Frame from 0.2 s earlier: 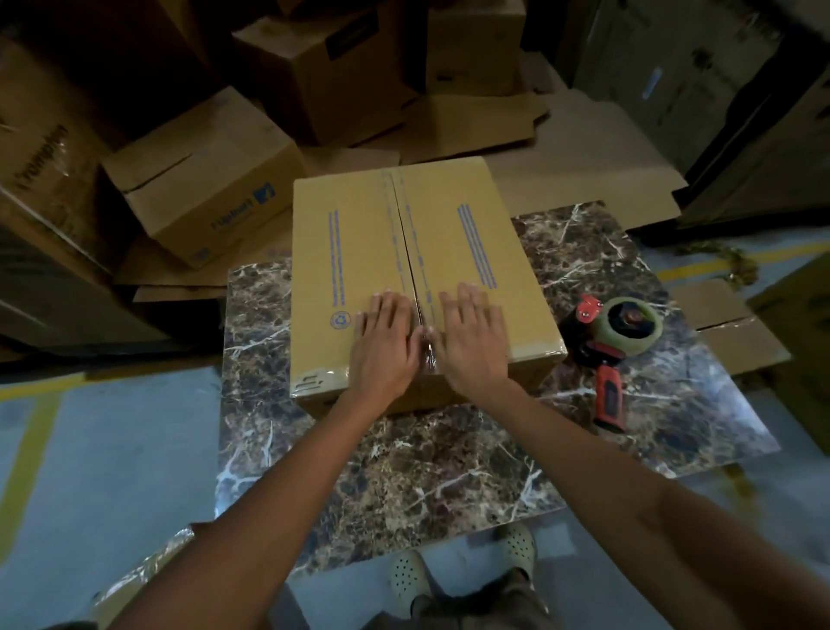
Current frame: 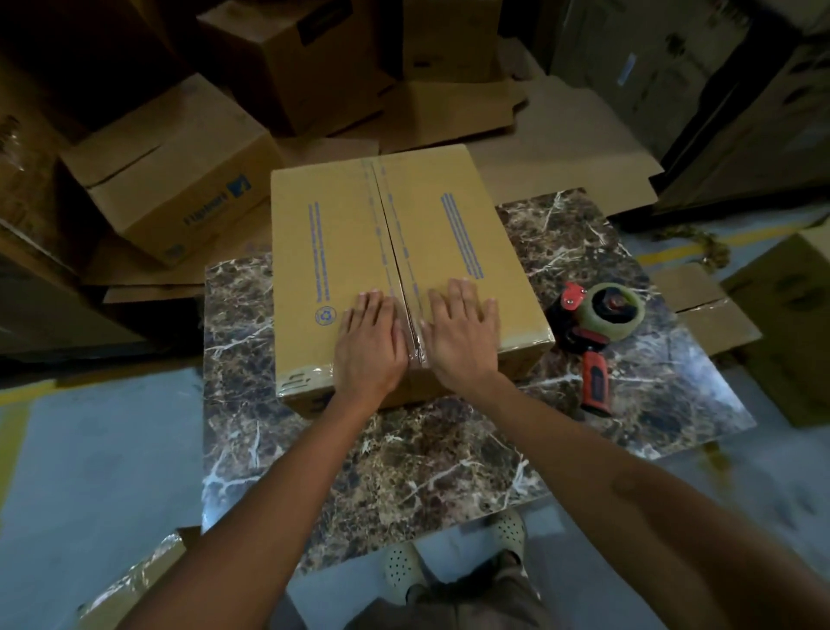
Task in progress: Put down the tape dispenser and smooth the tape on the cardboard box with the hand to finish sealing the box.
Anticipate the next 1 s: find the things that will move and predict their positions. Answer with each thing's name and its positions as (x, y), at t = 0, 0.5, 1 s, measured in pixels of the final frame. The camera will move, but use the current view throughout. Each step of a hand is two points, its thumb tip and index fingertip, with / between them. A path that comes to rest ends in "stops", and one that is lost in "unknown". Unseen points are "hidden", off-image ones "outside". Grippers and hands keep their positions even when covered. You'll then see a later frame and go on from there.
left hand: (398, 321)/(386, 297) (378, 337)/(368, 301) (398, 340)/(378, 304)
right hand: (422, 319)/(433, 289) (476, 322)/(476, 299) (440, 336)/(453, 304)

